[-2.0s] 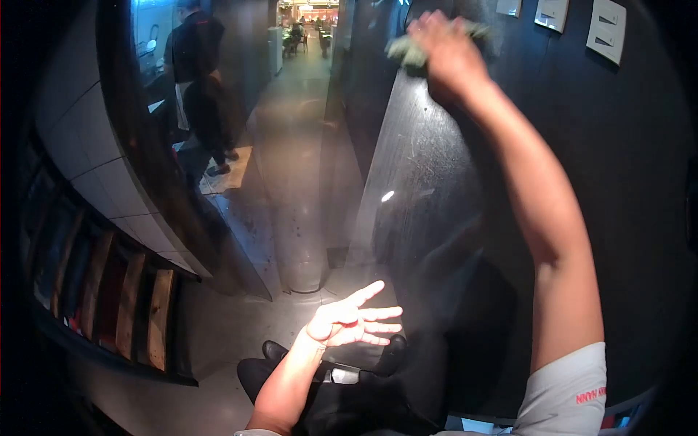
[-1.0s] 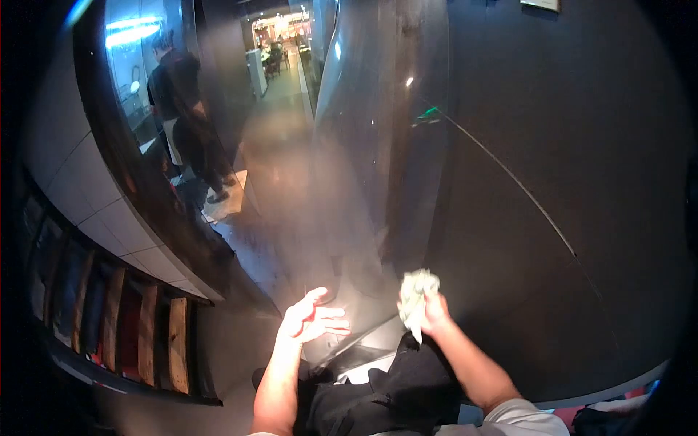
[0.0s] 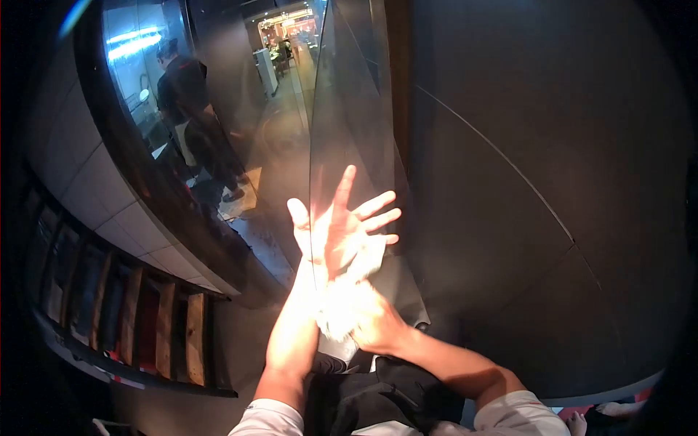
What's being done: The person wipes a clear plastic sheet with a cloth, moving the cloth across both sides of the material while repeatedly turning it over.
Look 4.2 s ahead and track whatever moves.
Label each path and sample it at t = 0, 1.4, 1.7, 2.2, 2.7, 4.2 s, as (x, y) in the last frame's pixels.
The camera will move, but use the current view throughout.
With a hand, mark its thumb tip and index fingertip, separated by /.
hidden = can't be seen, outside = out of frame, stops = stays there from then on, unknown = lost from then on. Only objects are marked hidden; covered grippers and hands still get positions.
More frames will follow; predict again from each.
light green cloth: (345, 292) (360, 296) (348, 323) (441, 188) (352, 109) (418, 117)
clear plastic curtain strip: (358, 185) (357, 181) (348, 200) (327, 203) (328, 212) (337, 213)
left hand: (288, 200)/(354, 168) (335, 302)/(348, 257) (315, 318)/(321, 271) (293, 289)/(311, 269) (299, 292)/(322, 278) (298, 287)/(314, 266)
right hand: (347, 317)/(331, 305) (352, 314)/(343, 306) (349, 343)/(334, 340) (447, 167)/(438, 156) (350, 107)/(340, 112) (399, 122)/(415, 95)

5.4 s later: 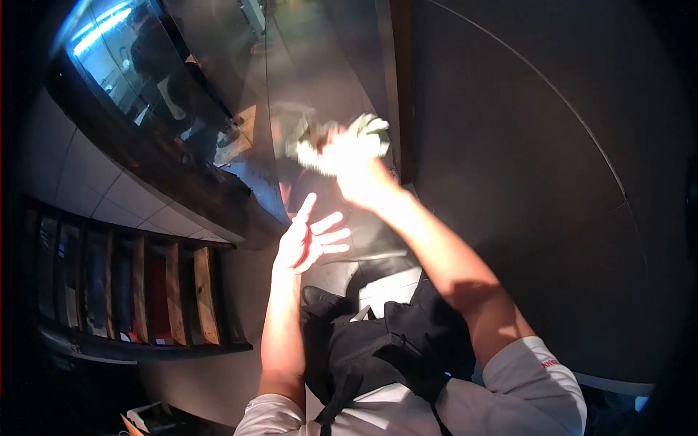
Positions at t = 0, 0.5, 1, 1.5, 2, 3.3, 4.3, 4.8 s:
light green cloth: (351, 144) (439, 211) (357, 123) (381, 164) (406, 260) (374, 100) (344, 74) (383, 223)
clear plastic curtain strip: (333, 163) (342, 158) (316, 160) (320, 148) (335, 161) (328, 163) (331, 147) (332, 156)
left hand: (297, 219)/(315, 196) (291, 221)/(308, 198) (293, 220)/(313, 197) (300, 227)/(318, 198) (298, 220)/(311, 197) (296, 227)/(310, 203) (288, 231)/(305, 207) (296, 234)/(313, 211)
right hand: (335, 162)/(330, 151) (443, 211)/(442, 193) (371, 115)/(366, 100) (374, 171)/(369, 171) (400, 253)/(397, 253) (378, 122)/(377, 104) (362, 55)/(348, 53) (383, 231)/(373, 223)

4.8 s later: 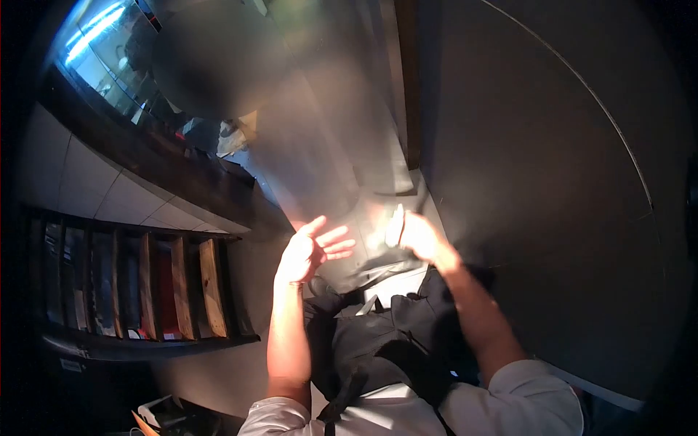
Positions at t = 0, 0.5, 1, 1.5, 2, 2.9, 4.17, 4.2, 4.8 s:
light green cloth: (395, 227) (406, 178) outside (421, 179) (401, 284) (402, 286) (410, 263) (410, 262) (446, 202)
clear plastic curtain strip: (344, 163) (348, 122) (365, 99) (404, 88) (331, 133) (331, 133) hidden hidden hidden
clear plastic curtain strip: hidden hidden (281, 124) (281, 124) (281, 124) (281, 124) (349, 95) (349, 93) (297, 115)
left hand: (306, 242)/(323, 218) (351, 218)/(341, 189) (394, 214)/(392, 176) (417, 218)/(418, 189) (293, 304)/(280, 301) (292, 298)/(283, 300) (305, 66)/(298, 66) (309, 68)/(298, 68) (324, 153)/(329, 137)
right hand: (395, 235)/(385, 226) (422, 179)/(409, 163) outside (417, 192)/(419, 179) (402, 290)/(404, 279) (406, 294)/(407, 281) (401, 270)/(403, 257) (401, 271)/(403, 257) (463, 191)/(446, 187)

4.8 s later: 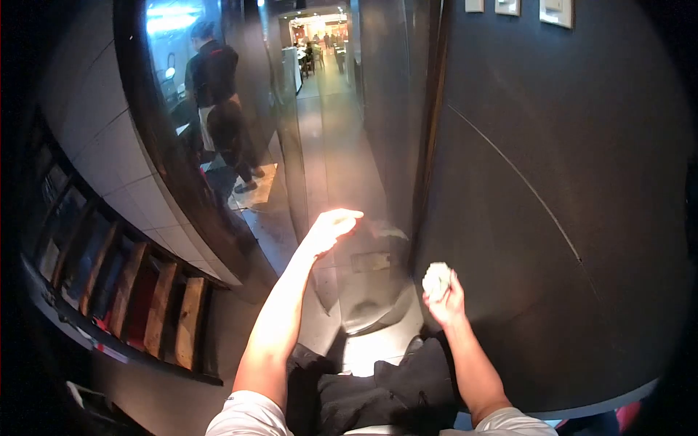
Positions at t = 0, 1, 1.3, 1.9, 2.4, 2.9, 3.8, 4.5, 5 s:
light green cloth: (437, 280) (312, 140) (319, 172) (332, 212) (417, 27) (423, 47) (406, 222) (404, 239) (419, 110)
clear plastic curtain strip: (365, 185) (291, 200) (307, 212) (301, 167) (291, 170) (311, 157) (334, 171) (348, 176) (319, 172)
left hand: (355, 223)/(359, 213) (340, 261)/(343, 232) (340, 259)/(343, 233) (331, 252)/(338, 235) (333, 262)/(336, 244) (332, 259)/(336, 240) stops
right hand: (452, 272)/(439, 268) (329, 161)/(302, 155) (319, 193)/(314, 188) (338, 230)/(322, 220) (454, 10)/(414, 8) (439, 31)/(422, 15) (412, 200)/(400, 202) (398, 230)/(395, 232) (438, 82)/(409, 79)

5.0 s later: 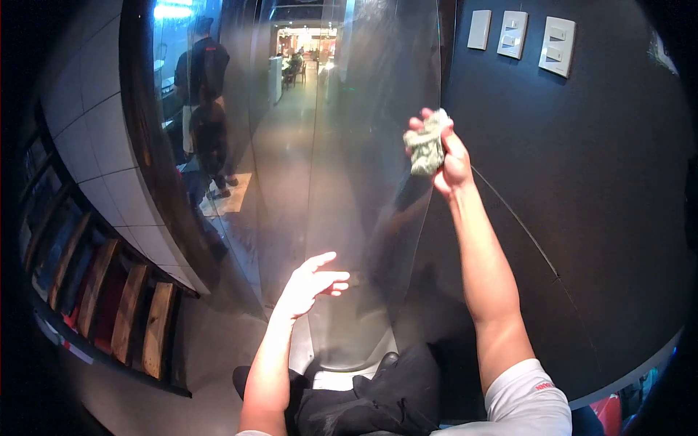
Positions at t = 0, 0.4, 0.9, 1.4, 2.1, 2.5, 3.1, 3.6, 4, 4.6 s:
light green cloth: (428, 144) (401, 266) (390, 317) (390, 322) (480, 156) (341, 200) (376, 86) (342, 165) (335, 173) (326, 184)
clear plastic curtain strip: (365, 196) (367, 200) (360, 200) (362, 201) (357, 194) (359, 156) (373, 181) (374, 205) (357, 179) (365, 211)
left hand: (331, 274)/(330, 255) (326, 271)/(323, 252) (327, 272)/(327, 253) (328, 273)/(327, 252) (329, 277)/(331, 256) (301, 210)/(359, 191) unknown
right hand: (449, 121)/(422, 113) (390, 264)/(388, 262) (385, 311)/(383, 311) (386, 315)/(384, 314) (505, 151)/(488, 137) (341, 218)/(337, 189) (386, 93)/(379, 78) (361, 176)/(352, 170) (340, 273)/(327, 255) (348, 195)/(339, 190)

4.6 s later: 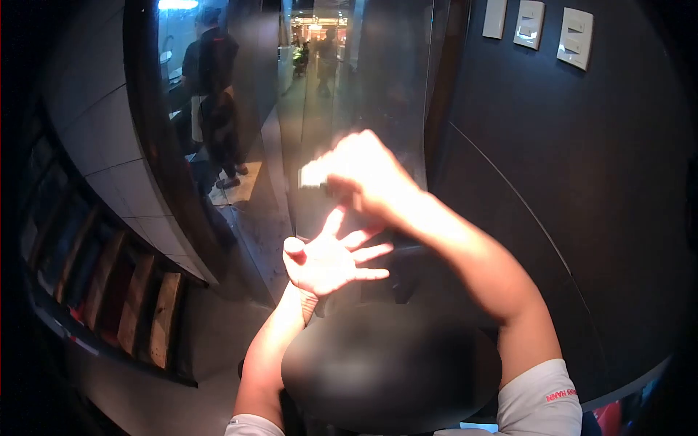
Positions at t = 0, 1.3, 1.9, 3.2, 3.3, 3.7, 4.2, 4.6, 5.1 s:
light green cloth: (318, 172) (403, 77) (350, 180) (423, 202) (421, 202) (425, 228) (428, 263) (391, 284) (410, 268)
clear plastic curtain strip: (360, 202) (375, 178) (365, 202) (367, 183) (362, 179) (391, 198) (433, 227) (396, 181) (422, 184)
left hand: (296, 249)/(351, 198) (310, 236)/(355, 196) (308, 238)/(352, 210) outside outside outside outside outside outside
right hand: (342, 184)/(332, 179) (416, 82)/(410, 72) (366, 192)/(366, 185) (415, 174)/(403, 180) (404, 187)/(394, 193) (304, 255)/(307, 241) (410, 254)/(418, 231) (371, 267)/(399, 238) (392, 274)/(404, 263)

